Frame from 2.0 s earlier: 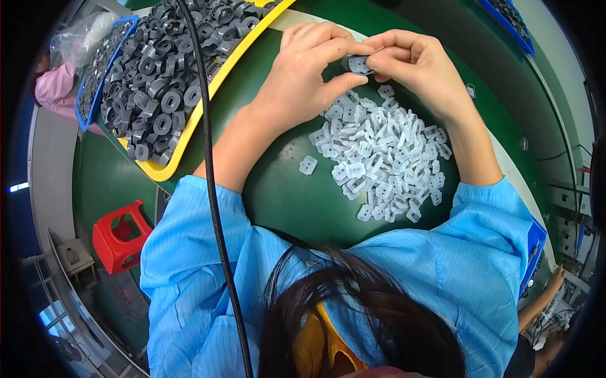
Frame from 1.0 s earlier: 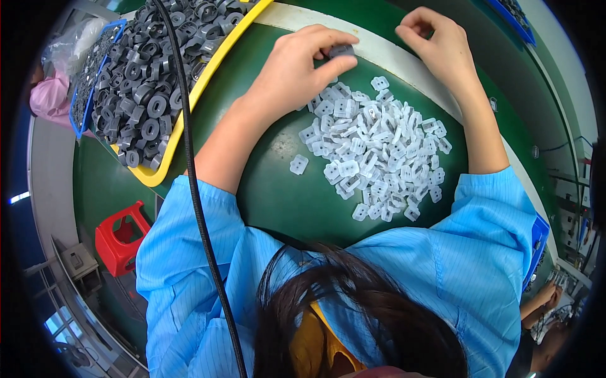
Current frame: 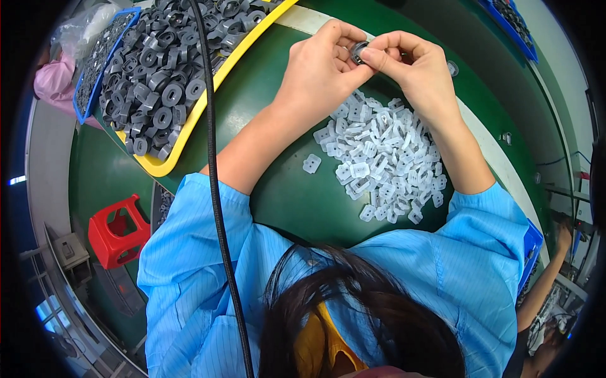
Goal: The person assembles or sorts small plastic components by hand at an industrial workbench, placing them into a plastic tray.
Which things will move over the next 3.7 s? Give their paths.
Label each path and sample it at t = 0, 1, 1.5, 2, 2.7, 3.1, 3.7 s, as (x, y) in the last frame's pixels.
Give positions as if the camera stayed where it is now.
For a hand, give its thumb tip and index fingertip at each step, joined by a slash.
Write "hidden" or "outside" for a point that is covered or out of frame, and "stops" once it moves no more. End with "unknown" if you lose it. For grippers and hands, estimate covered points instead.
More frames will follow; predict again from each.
gray plastic housing: (360, 53) (388, 60) (436, 65) (481, 75) stops
gray plastic housing: hidden hidden hidden (358, 36) (363, 36) (375, 47) (383, 55)
gray plastic housing: hidden hidden hidden (327, 42) (341, 51) (354, 57) (360, 55)
white plastic insert: hidden hidden hidden (388, 93) (377, 73) (380, 49) (385, 55)
left hand: (373, 65)/(358, 42) (391, 80)/(391, 51) outside (350, 35)/(343, 33) (361, 55)/(356, 30) (372, 66)/(368, 41) (371, 63)/(375, 47)
right hand: (364, 56)/(369, 53) (392, 55)/(380, 45) (432, 32)/(434, 19) (389, 81)/(384, 72) (381, 76)/(387, 75) (385, 55)/(389, 53) (390, 53)/(384, 50)

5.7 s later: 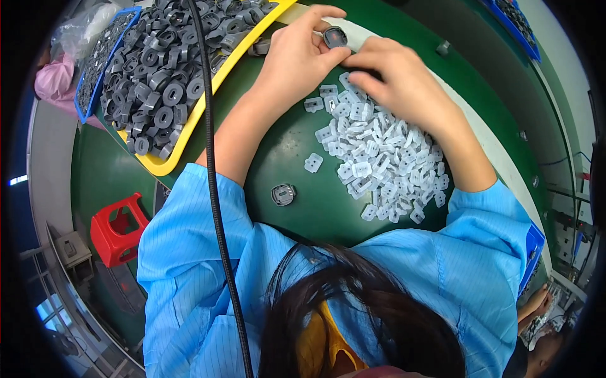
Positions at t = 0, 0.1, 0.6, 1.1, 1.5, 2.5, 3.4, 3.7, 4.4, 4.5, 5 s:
gray plastic housing: (334, 38) (341, 40) (363, 54) (375, 62) (375, 67) (472, 64) stops
gray plastic housing: (262, 46) (262, 46) (262, 46) (262, 46) (262, 46) (335, 24) (358, 51) (358, 51) (370, 67) (372, 71) (382, 49)
gray plastic housing: (254, 49) (254, 49) (254, 49) (254, 49) (254, 49) hidden (344, 56) (346, 58) (356, 68) (357, 70) (353, 49)
white plastic insert: (348, 80) (359, 89) (366, 55) (373, 63) (374, 66) hidden hidden hidden hidden hidden hidden
left hand: (348, 53)/(341, 26) (348, 53)/(345, 28) (373, 69)/(364, 42) (376, 73)/(380, 44) (372, 79)/(383, 53) (335, 33)/(334, 25) (362, 72)/(358, 47) (364, 66)/(360, 36) (373, 81)/(378, 54) (372, 86)/(379, 58) (371, 62)/(363, 35)
right hand: (369, 67)/(368, 57) (362, 84)/(366, 77) (374, 64)/(379, 59) (376, 56)/(371, 55) (377, 72)/(375, 63) (338, 93)/(328, 83) (371, 54)/(374, 48) (368, 63)/(372, 55) (376, 64)/(373, 62) (376, 72)/(373, 68) (384, 45)/(378, 32)

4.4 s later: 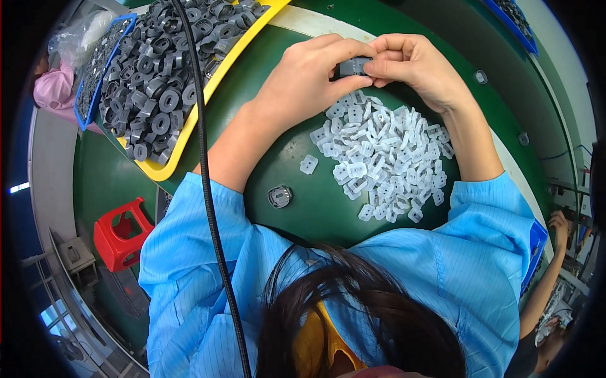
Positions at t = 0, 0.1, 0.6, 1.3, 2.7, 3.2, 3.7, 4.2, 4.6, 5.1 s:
gray plastic housing: (279, 197) (279, 197) (279, 197) (279, 197) (279, 197) (279, 197) (279, 197) (279, 197) (279, 197) (305, 200)
gray plastic housing: (361, 66) (363, 69) (372, 46) (521, 155) stops
gray plastic housing: (346, 68) (347, 69) (342, 49) (314, 35) (355, 53) (348, 51) (364, 60) (356, 54) (384, 35) (472, 81)
left hand: (365, 80)/(368, 52) (364, 85)/(370, 56) (362, 61)/(353, 34) (325, 47)/(321, 15) (361, 72)/(355, 45) (361, 66)/(350, 39) (359, 73)/(368, 45) (353, 73)/(363, 45) (347, 102)/(344, 65) (311, 213)/(308, 191)
right hand: (367, 62)/(364, 61) (367, 71)/(365, 67) (374, 43)/(368, 30) (306, 111)/(326, 99) (364, 51)/(372, 42) (361, 53)/(365, 46) (365, 58)/(361, 57) (367, 58)/(359, 49) (388, 37)/(386, 30) (338, 123)/(333, 94)

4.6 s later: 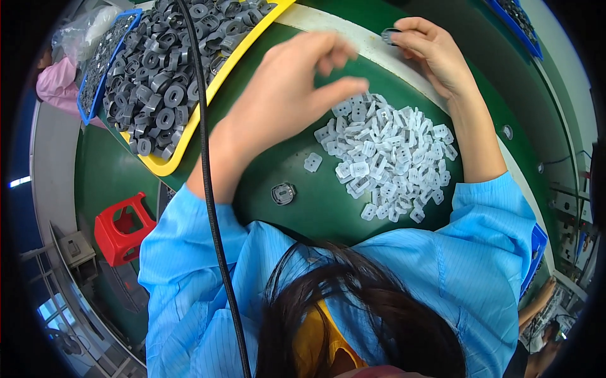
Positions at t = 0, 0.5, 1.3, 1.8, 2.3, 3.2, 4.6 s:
gray plastic housing: (283, 194) (309, 200) (311, 100) (343, 16) (333, 21) (333, 31) (352, 44)
gray plastic housing: (390, 36) (479, 86) stops
white plastic insert: hidden hidden hidden hidden hidden (348, 20) (353, 42)
left hand: (353, 102)/(350, 65) (314, 213)/(312, 191) (320, 116)/(326, 95) (355, 25)/(344, 4) (344, 35)/(334, 9) (341, 48)/(339, 19) (356, 52)/(354, 26)
right hand: (394, 38)/(391, 30) (344, 123)/(339, 94) (358, 138)/(365, 102) (420, 97)/(426, 77) (331, 86)/(341, 77) (354, 25)/(352, 26) (356, 35)/(350, 36)

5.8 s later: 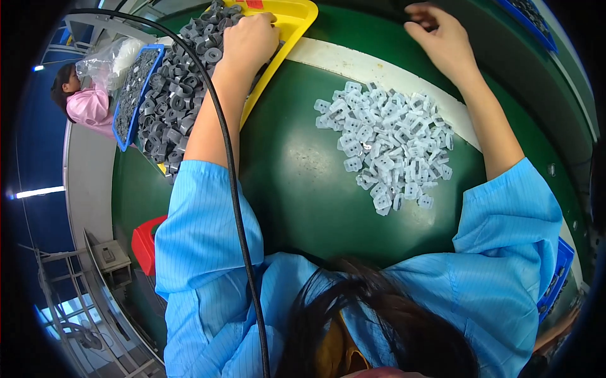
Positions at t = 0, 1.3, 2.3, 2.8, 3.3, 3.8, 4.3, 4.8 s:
gray plastic housing: hidden (335, 62) (344, 55) (349, 59) (359, 84) (352, 62) (416, 37) hidden
gray plastic housing: hidden (325, 65) (329, 60) (336, 63) (348, 80) (340, 60) (325, 61) (326, 62)
left hand: (275, 30)/(266, 23) (349, 74)/(333, 49) (349, 74)/(341, 42) (354, 76)/(347, 43) (360, 94)/(364, 67) (355, 75)/(352, 47) (339, 63)/(336, 51) (346, 74)/(336, 47)
right hand: (406, 28)/(407, 16) (344, 58)/(349, 59) (348, 55)/(353, 57) (352, 54)/(354, 49) (361, 84)/(361, 81) (356, 65)/(349, 49) (406, 43)/(404, 32) (364, 69)/(362, 63)

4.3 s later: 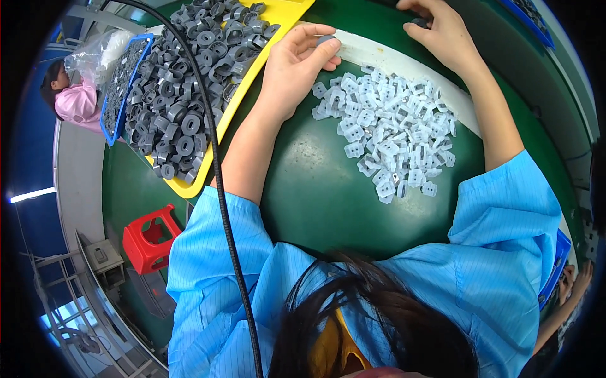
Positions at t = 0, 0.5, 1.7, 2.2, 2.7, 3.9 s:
gray plastic housing: (420, 23) hidden (478, 71) stops
gray plastic housing: (326, 42) (327, 43) (361, 63) (376, 40) hidden (455, 51)
white plastic insert: hidden (360, 46) (361, 63) (375, 40) hidden hidden
left hand: (341, 44)/(337, 33) (347, 56)/(336, 29) (360, 70)/(364, 42) (354, 49)/(352, 9) (234, 24)/(236, 19) (362, 62)/(346, 36)
right hand: (409, 28)/(406, 17) (366, 51)/(364, 46) (366, 55)/(365, 56) (380, 32)/(367, 30) (374, 50)/(370, 41) (357, 44)/(358, 39)

